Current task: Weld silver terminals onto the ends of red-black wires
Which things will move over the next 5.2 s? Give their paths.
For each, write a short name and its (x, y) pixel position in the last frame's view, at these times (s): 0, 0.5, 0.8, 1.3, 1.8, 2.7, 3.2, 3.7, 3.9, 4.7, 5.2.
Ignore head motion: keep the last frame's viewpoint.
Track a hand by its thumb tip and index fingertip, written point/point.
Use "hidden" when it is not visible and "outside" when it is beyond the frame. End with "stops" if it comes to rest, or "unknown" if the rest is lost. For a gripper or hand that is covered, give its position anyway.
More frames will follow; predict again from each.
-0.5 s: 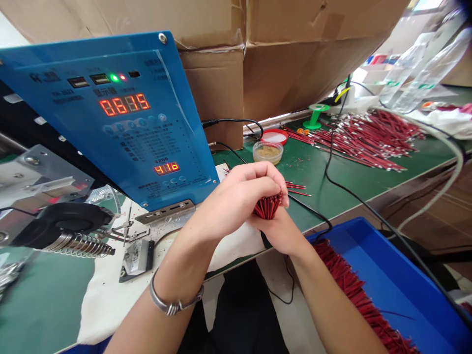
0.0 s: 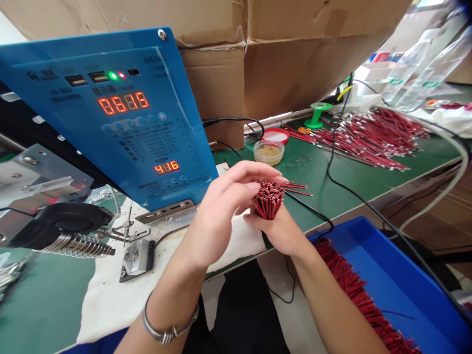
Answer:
left hand: (261, 182)/(283, 176) (263, 211)/(266, 203) (256, 209)/(265, 202) (253, 203)/(252, 194) (250, 197)/(250, 213) (244, 185)/(267, 177) (249, 178)/(274, 184) (257, 204)/(258, 186) (256, 202)/(259, 187) (254, 200)/(260, 190) (256, 209)/(261, 189)
right hand: (247, 218)/(238, 213) (250, 218)/(244, 217) (248, 218)/(238, 213) (244, 216)/(241, 218) (241, 213)/(242, 216) (246, 218)/(244, 218) stops

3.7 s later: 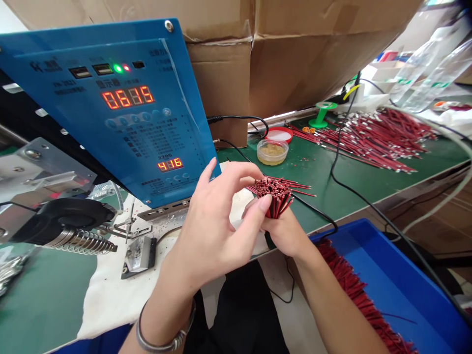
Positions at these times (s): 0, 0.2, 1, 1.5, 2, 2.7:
left hand: (263, 203)/(265, 185) (262, 201)/(266, 186) (260, 199)/(267, 189) (261, 208)/(269, 188) (260, 206)/(275, 189) (263, 203)/(274, 185)
right hand: (252, 218)/(249, 220) (254, 218)/(249, 219) (254, 218)/(247, 219) (253, 218)/(247, 219) (255, 219)/(239, 209) (248, 214)/(249, 219)

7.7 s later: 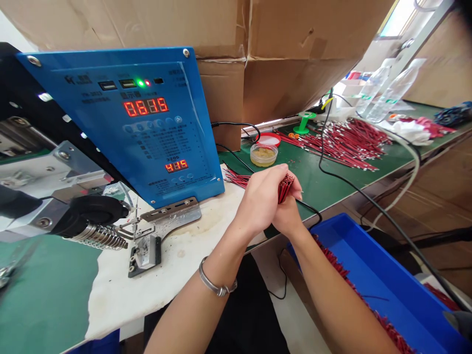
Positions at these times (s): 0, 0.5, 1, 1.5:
bundle of red-black wires: (285, 188) (279, 190) (260, 183) (231, 199)
left hand: (288, 168)/(302, 195) (237, 145)/(283, 149) (246, 208)/(253, 188) (225, 201)/(232, 198)
right hand: (255, 193)/(257, 187) (258, 193)/(267, 205) (263, 195)/(261, 198) (239, 239)/(242, 230)

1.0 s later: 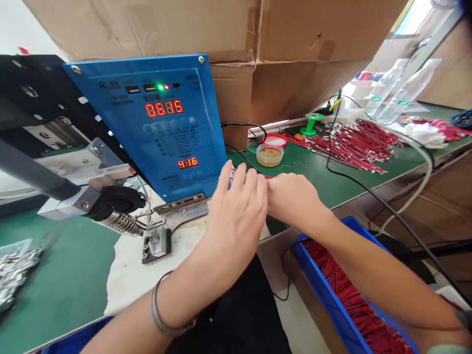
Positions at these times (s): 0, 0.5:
bundle of red-black wires: (265, 181) (237, 195)
left hand: (251, 203)/(259, 185) (231, 197)/(238, 195)
right hand: (267, 193)/(266, 196) (244, 230)/(247, 222)

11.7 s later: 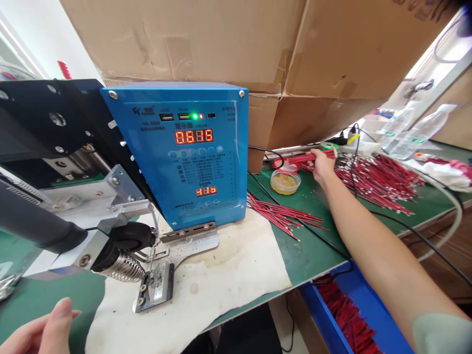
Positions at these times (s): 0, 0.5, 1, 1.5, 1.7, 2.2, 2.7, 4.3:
bundle of red-black wires: (308, 158) (309, 160) (254, 250) (216, 272) (207, 279) (206, 277) (206, 286) (198, 299)
right hand: (314, 144)/(313, 146) (312, 140)/(311, 141) (255, 224)/(252, 238) (215, 249)/(214, 260) (212, 254)/(208, 266) (217, 294)/(218, 299) (203, 265)/(200, 259) (173, 282)/(171, 286)

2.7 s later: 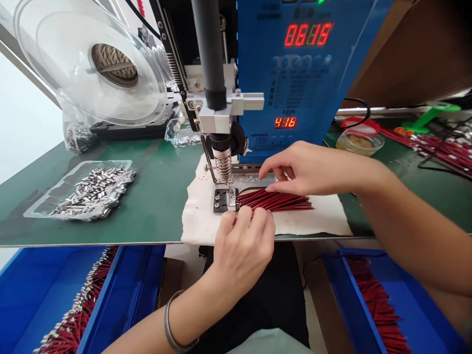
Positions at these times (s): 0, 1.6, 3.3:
bundle of red-black wires: (273, 201) (265, 208) (265, 208)
left hand: (260, 218)/(266, 213) (114, 187)/(97, 190) (181, 199)/(183, 200)
right hand: (269, 186)/(263, 183) (244, 191)/(241, 195) (242, 189)/(247, 194)

